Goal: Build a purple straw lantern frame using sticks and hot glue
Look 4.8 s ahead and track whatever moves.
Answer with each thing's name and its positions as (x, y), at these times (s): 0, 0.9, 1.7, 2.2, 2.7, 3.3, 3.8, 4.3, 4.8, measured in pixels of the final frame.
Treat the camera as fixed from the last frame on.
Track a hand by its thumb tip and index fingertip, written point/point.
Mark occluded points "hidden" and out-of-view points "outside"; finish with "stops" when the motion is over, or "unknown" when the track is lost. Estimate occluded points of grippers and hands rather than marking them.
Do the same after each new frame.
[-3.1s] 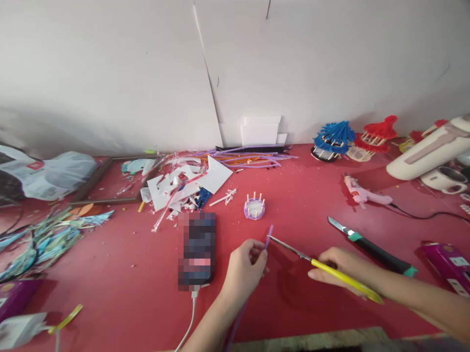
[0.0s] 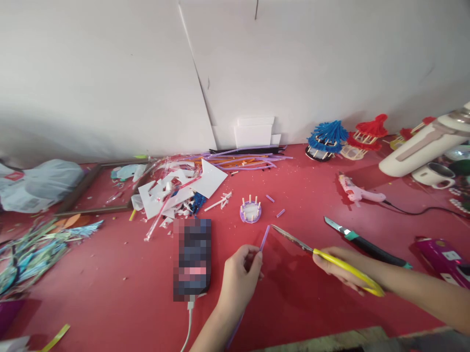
yellow and red handled scissors: hidden (323, 269) (324, 256) (323, 257) (324, 268) (324, 258) (325, 254) (325, 259) (325, 259)

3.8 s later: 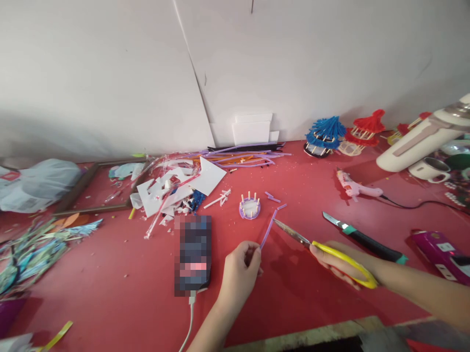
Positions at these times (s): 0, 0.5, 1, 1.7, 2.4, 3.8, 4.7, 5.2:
yellow and red handled scissors: (322, 248) (322, 253) (322, 253) (324, 253) (323, 256) (319, 263) (319, 260) (319, 256)
right hand: (307, 240)/(326, 265) (303, 255)/(332, 268) (306, 250)/(327, 269) (307, 249)/(330, 270) (302, 259)/(330, 268) (302, 270)/(329, 270) (302, 262)/(326, 266) (300, 261)/(326, 264)

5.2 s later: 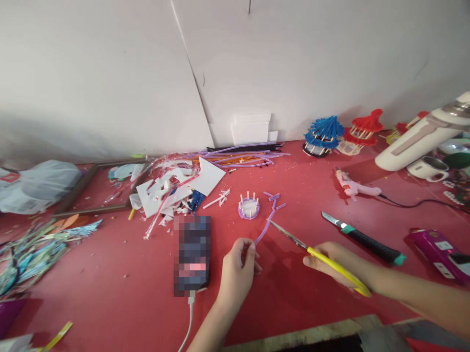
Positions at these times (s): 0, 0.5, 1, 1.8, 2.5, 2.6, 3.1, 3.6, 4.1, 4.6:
yellow and red handled scissors: (318, 255) (320, 263) (319, 263) (318, 263) (319, 266) (320, 266) (316, 272) (321, 251) stops
left hand: (255, 245)/(255, 252) (255, 245)/(256, 248) (257, 246)/(256, 254) (257, 245)/(255, 250) (257, 244)/(255, 254) (257, 244)/(256, 253) (260, 246)/(258, 255) (234, 242)/(226, 237) (209, 240)/(179, 224) (207, 238)/(186, 224)

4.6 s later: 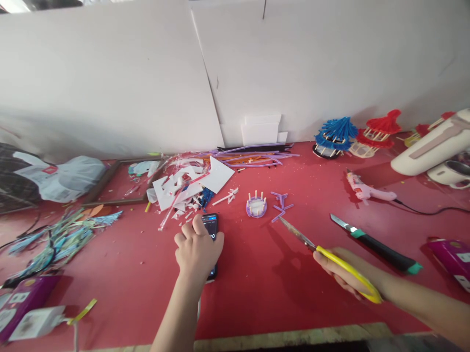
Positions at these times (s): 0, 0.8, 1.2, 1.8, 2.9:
yellow and red handled scissors: (327, 255) (327, 251) (328, 230) (329, 205) (309, 186)
left hand: (216, 232)/(196, 218) (263, 239)/(260, 232) (266, 244)/(265, 236) (266, 244)/(265, 239) (258, 215)/(245, 202)

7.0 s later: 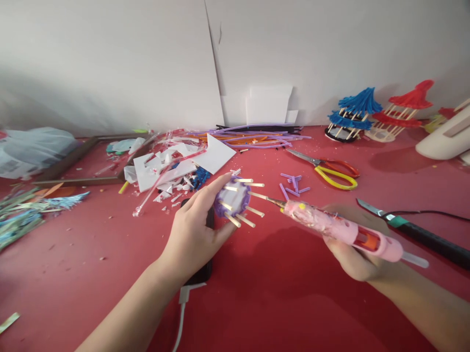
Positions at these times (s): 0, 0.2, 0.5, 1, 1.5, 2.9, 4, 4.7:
round purple lantern frame with sticks: (234, 199) (232, 196) (221, 189) (238, 214) (245, 213) (252, 214) (253, 217) (254, 217)
pink hot glue gun: (334, 227) (326, 224) (286, 239) stops
short purple pipe cleaner piece: (304, 190) (304, 190) (304, 190) (303, 192) (303, 224) (291, 235) stops
left hand: (230, 214)/(231, 175) (234, 213)/(227, 175) (230, 203)/(213, 170) (248, 227)/(232, 194) (242, 222)/(244, 196) (249, 223)/(253, 196) (250, 225)/(257, 197) (254, 230)/(258, 195)
right hand: (322, 236)/(324, 241) (321, 229)/(323, 237) (313, 243)/(284, 213) (310, 192)/(305, 193) (302, 228)/(304, 229) (289, 236)/(292, 243) stops

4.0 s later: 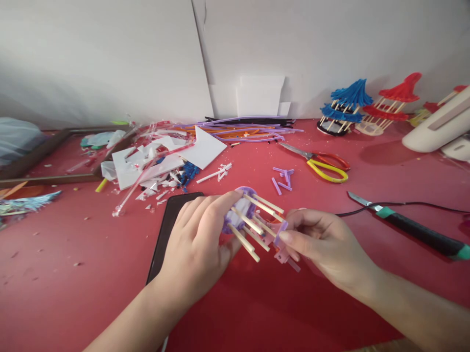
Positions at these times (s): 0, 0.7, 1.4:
round purple lantern frame with sticks: (243, 214) (244, 215) (223, 199)
short purple pipe cleaner piece: (281, 233) (281, 233) (244, 190)
left hand: (240, 223)/(246, 194) (245, 227)/(248, 191) (240, 208)/(221, 179)
right hand: (278, 234)/(282, 239) (279, 233)/(283, 238) (319, 197)/(305, 185)

